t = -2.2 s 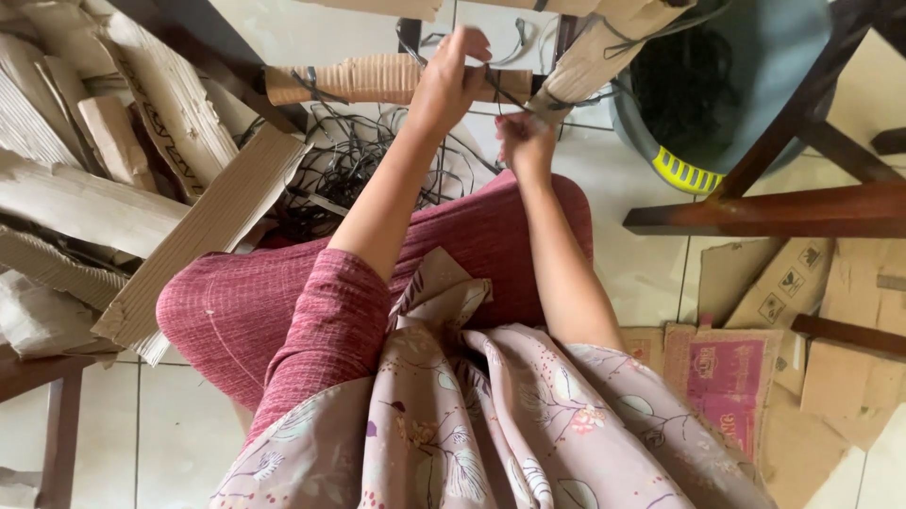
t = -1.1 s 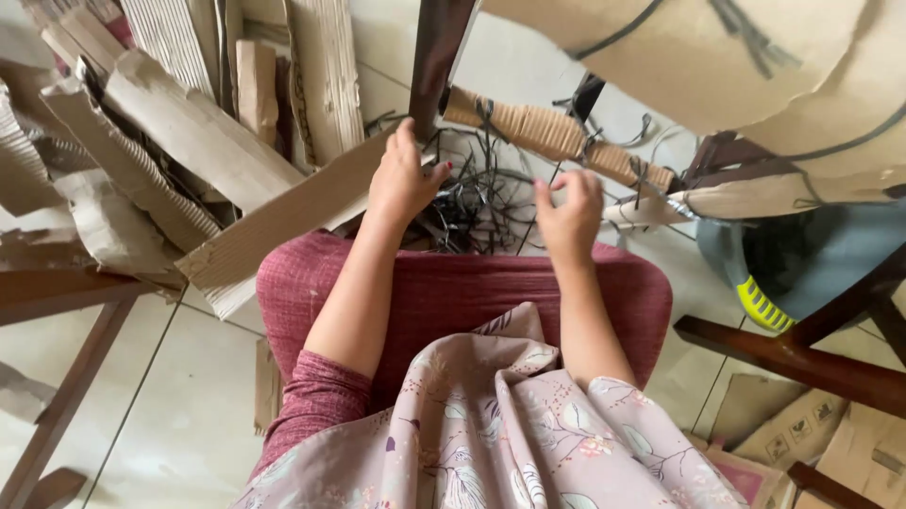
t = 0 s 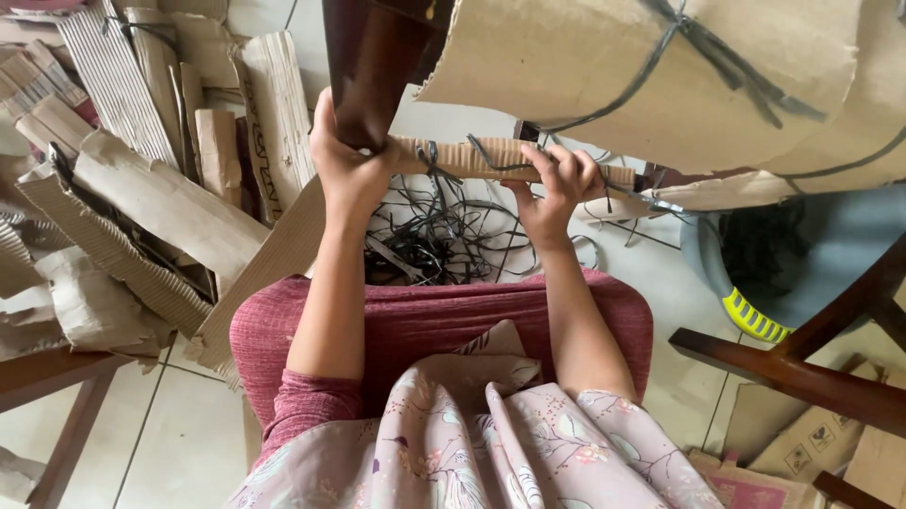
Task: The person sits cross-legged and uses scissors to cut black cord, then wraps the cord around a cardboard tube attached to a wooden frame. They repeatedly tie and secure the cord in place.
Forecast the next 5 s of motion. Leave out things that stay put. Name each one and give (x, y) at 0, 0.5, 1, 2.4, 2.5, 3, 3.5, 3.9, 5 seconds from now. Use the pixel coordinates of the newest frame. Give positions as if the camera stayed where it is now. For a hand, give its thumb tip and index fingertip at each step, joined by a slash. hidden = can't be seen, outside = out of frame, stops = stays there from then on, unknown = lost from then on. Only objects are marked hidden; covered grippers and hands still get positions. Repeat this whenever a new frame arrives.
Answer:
dark wooden chair frame: (552, 99) (537, 85) (540, 51) (662, 94) (654, 91) (641, 100) (621, 98) (629, 139) (629, 139)
long corrugated cardboard strip: (266, 271) (266, 271) (266, 271) (266, 271) (266, 271) (266, 271) (266, 271) (266, 271) (299, 178)
left hand: (390, 143)/(367, 106) (389, 178)/(367, 127) (419, 159)/(397, 106) (604, 181)/(587, 143) (613, 180)/(594, 141) (627, 192)/(595, 156) (602, 179)/(571, 144) (425, 298)/(411, 283) (402, 272)/(366, 260)
right hand: (507, 180)/(524, 150) (500, 179)/(521, 139) (531, 136)/(565, 98) (595, 208)/(608, 179) (562, 199)/(614, 155) (583, 179)/(629, 161) (597, 173)/(604, 177) (467, 264)/(472, 245) (395, 212)/(396, 215)

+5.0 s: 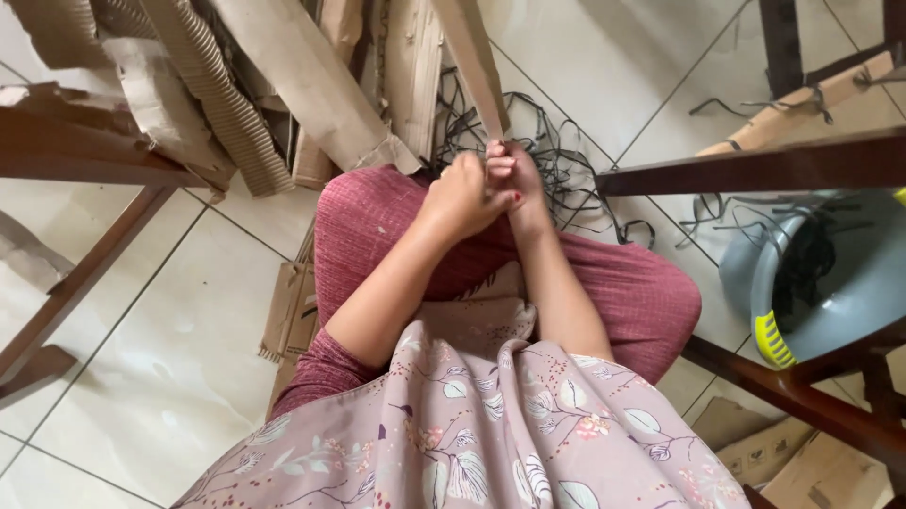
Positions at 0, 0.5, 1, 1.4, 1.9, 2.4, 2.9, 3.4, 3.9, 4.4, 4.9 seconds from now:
long corrugated cardboard strip: (473, 64) (679, 149) (791, 215) (746, 174) stops
black-handled scissors: (499, 193) (499, 193) (499, 193) (499, 193) (499, 193) (499, 193) (499, 193) (499, 193) (486, 191) (494, 161) (569, 178)
left hand: (518, 197)/(479, 174) (632, 199)/(641, 118) (644, 179)/(645, 139) (557, 193)/(567, 181) (539, 227)/(540, 230) (545, 227)/(542, 203) (568, 230)/(582, 206) (547, 270)/(539, 263) (542, 283)/(527, 282) (527, 210)/(514, 215) (486, 112)/(485, 92)
right hand: (498, 140)/(499, 143) (582, 194)/(561, 206) (688, 212)/(680, 220) (687, 206)/(680, 212) (665, 207)/(663, 207) (668, 214)/(661, 215) (657, 218)/(665, 224) (580, 176)/(578, 177) (498, 227)/(514, 220) (522, 215)/(522, 218) (564, 218)/(561, 211)

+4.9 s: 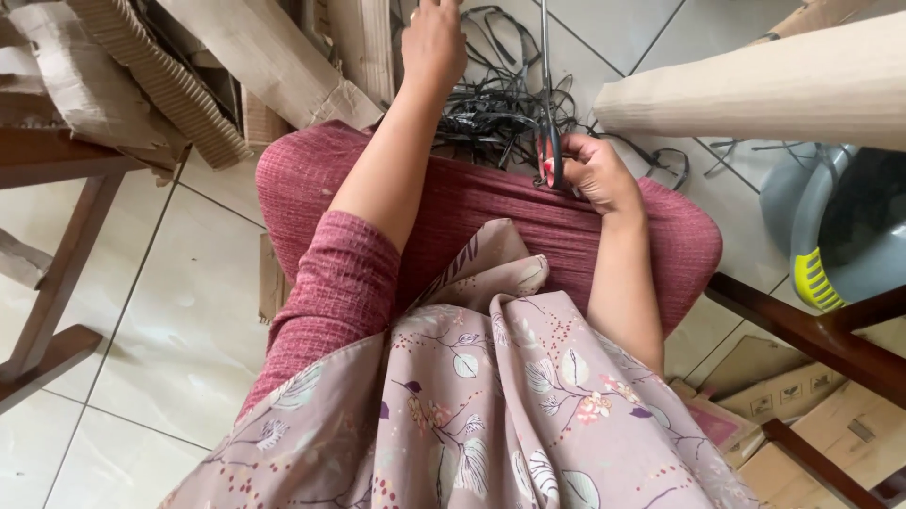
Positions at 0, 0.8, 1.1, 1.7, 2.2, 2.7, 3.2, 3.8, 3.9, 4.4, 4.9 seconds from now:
long corrugated cardboard strip: (764, 88) (764, 88) (764, 88) (764, 88) (764, 88) (764, 88) (764, 88) (764, 88) (764, 88) (762, 90) (733, 213)
black-handled scissors: (548, 113) (606, 96) (629, 78) (578, 65) (499, 131) stops
length of black cord: hidden hidden (513, 33) (530, 8) (615, 67) (723, 199) outside outside outside (819, 77) (778, 26)
left hand: (456, 34)/(451, 7) outside (521, 16)/(519, 19) (480, 18)/(514, 16) (545, 103)/(565, 124) (742, 177)/(739, 196) (739, 125)/(747, 47) (763, 158)/(767, 49) (762, 148)/(753, 40) (740, 8)/outside (707, 37)/outside
right hand: (545, 164)/(542, 155) (608, 170)/(619, 120) (618, 153)/(612, 123) (577, 107)/(565, 117) (602, 139)/(597, 145) (702, 207)/(708, 200) outside outside outside/(891, 86) (819, 77)/(829, 117) (746, 230)/(794, 215)

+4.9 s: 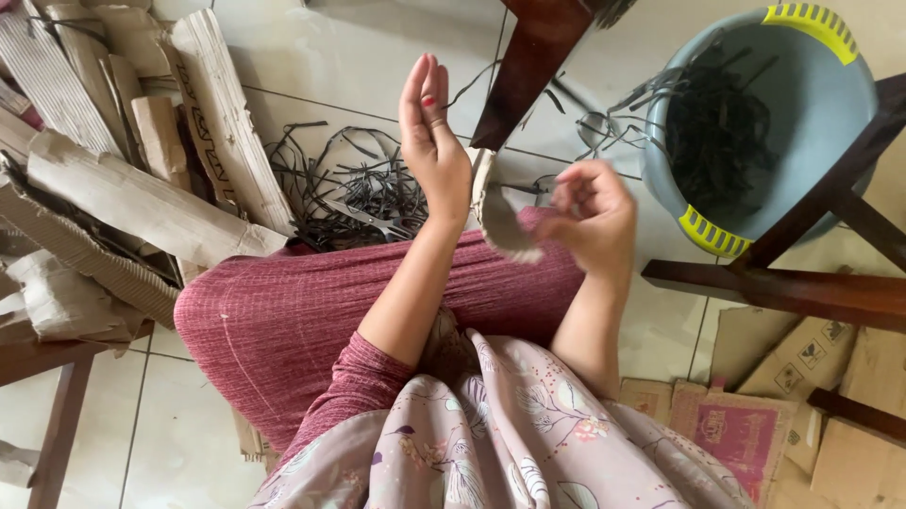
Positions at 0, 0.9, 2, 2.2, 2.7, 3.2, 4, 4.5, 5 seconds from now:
long corrugated cardboard strip: (500, 212) (490, 275) (527, 103) (526, 103) (534, 93) (528, 102) stops
length of black cord: (474, 82) (478, 42) (473, 60) (461, 58) (463, 254) (526, 180) (652, 111) (475, 72) (461, 55)
left hand: (438, 106)/(424, 66) (416, 49)/(416, 14) (446, 39)/(451, 11) (409, 48)/(396, 18) (520, 127)/(537, 129) (486, 87)/(503, 89) (490, 137)/(473, 113) (457, 81)/(457, 56) (483, 101)/(448, 48)
right hand: (532, 221)/(561, 195) (520, 276)/(502, 250) (503, 121)/(576, 89) (500, 121)/(584, 89) (529, 129)/(603, 126) (556, 193)/(550, 189) (707, 160)/(695, 162) (574, 124)/(588, 126) (560, 133)/(595, 80)

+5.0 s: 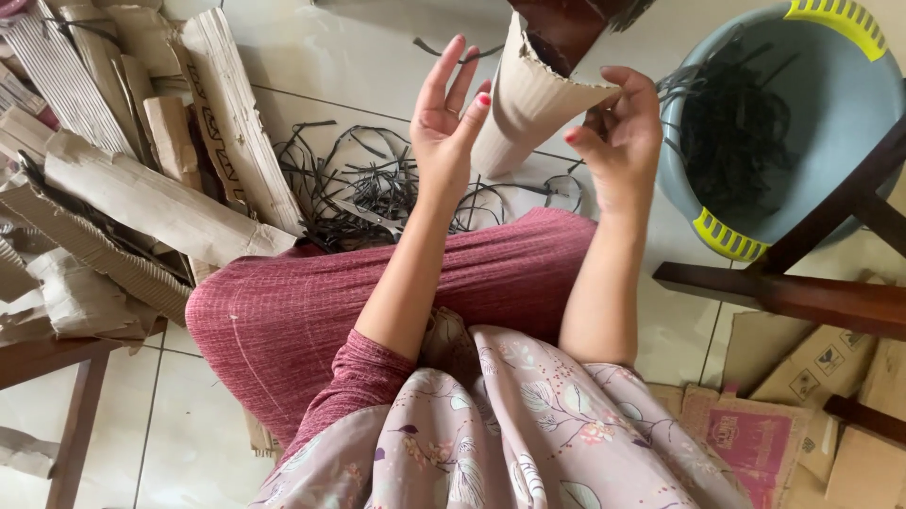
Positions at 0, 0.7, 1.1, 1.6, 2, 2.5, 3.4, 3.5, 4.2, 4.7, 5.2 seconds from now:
long corrugated cardboard strip: (531, 105) (533, 86) stops
length of black cord: (467, 55) (523, 115) (574, 108) (530, 122) (547, 105) (532, 110) (533, 106) (538, 103) (530, 100) (556, 113) (548, 114)
left hand: (489, 102)/(454, 47) (533, 125)/(545, 138) (548, 124)/(565, 118) (540, 121)/(548, 116) (535, 84)/(546, 55) (526, 139)/(538, 128) (491, 79)/(515, 90) (487, 68)/(515, 90) (519, 107)/(517, 99) (545, 110)/(546, 108) (547, 114)/(548, 114)
right hand: (568, 133)/(604, 79) (559, 101)/(579, 112) (548, 154)/(550, 144) (556, 121)/(560, 128) (564, 116)/(548, 108) (565, 118)/(548, 121) (556, 141)/(552, 151) (573, 134)/(568, 142) (566, 115)/(567, 123) (580, 141)/(579, 145) (557, 130)/(552, 110)

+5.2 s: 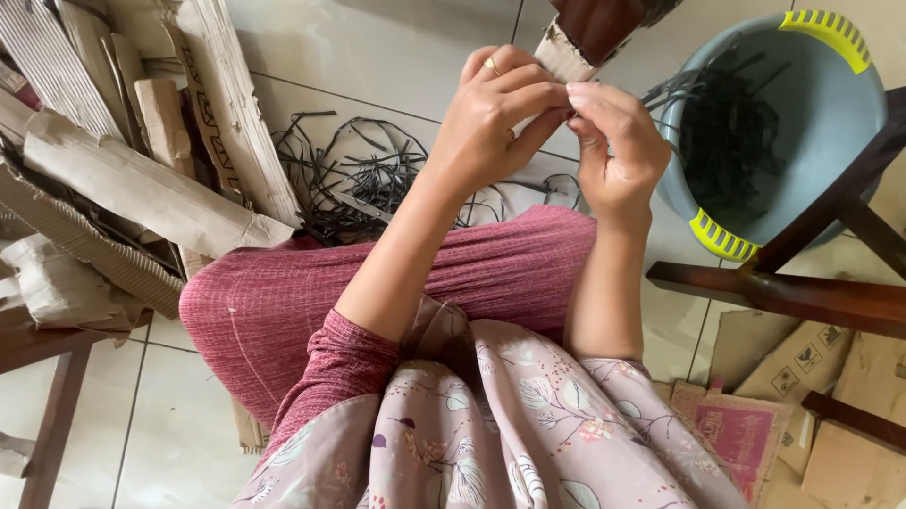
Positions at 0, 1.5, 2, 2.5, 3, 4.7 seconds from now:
length of black cord: (569, 102) (553, 91) (554, 96) (552, 91) (554, 91) hidden
left hand: (567, 102)/(568, 103) (545, 106)/(520, 72) (545, 117)/(517, 110) (546, 102)/(518, 79) (542, 108)/(511, 64) unknown
right hand: (579, 118)/(574, 98) (575, 107)/(568, 101) (577, 106)/(573, 102) (573, 102)/(563, 104) (565, 101)/(560, 106) (427, 165)/(439, 171)

